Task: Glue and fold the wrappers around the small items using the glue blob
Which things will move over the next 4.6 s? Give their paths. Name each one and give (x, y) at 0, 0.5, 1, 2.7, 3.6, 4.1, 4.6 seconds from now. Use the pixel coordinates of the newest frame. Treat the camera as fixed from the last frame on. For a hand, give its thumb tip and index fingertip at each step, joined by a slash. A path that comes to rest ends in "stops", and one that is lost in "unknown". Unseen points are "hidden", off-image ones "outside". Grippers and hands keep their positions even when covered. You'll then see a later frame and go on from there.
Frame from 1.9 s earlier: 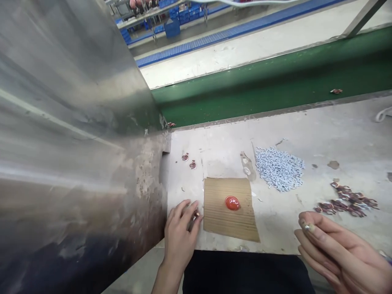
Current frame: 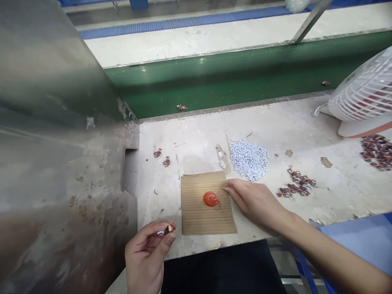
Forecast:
small brown toy figure body: (168, 229) (212, 253) hidden (250, 271) hidden hidden (236, 261)
tiny pale blue plastic piece: (228, 211) (254, 241) (256, 264) (247, 271) (251, 263) (247, 259) (243, 259)
left hand: (171, 233)/(165, 229) (221, 263)/(208, 254) unknown
right hand: (228, 189)/(226, 191) (252, 226)/(249, 237) (253, 260)/(233, 246) (249, 267)/(246, 271) (250, 251)/(241, 258) (251, 247)/(247, 264) (252, 248)/(249, 262)

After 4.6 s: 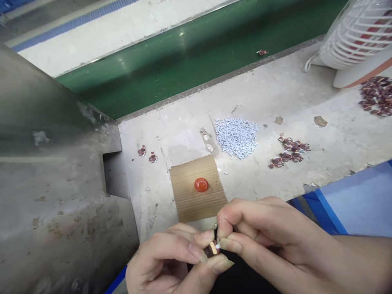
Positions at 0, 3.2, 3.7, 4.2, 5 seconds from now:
small brown toy figure body: (212, 248) (245, 293) outside (245, 285) (248, 291)
tiny pale blue plastic piece: (217, 246) (247, 285) (252, 274) (251, 273) (249, 272)
right hand: (226, 233)/(224, 247) (247, 274)/outside (248, 286)/outside (253, 292)/(284, 285) (248, 286)/(282, 285)

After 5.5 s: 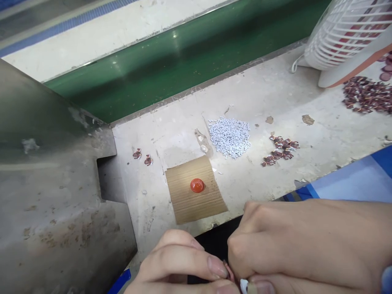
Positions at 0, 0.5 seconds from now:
small brown toy figure body: (232, 276) (188, 271)
tiny pale blue plastic piece: (244, 286) (203, 276)
right hand: outside/(287, 287) (248, 250)/(271, 268)

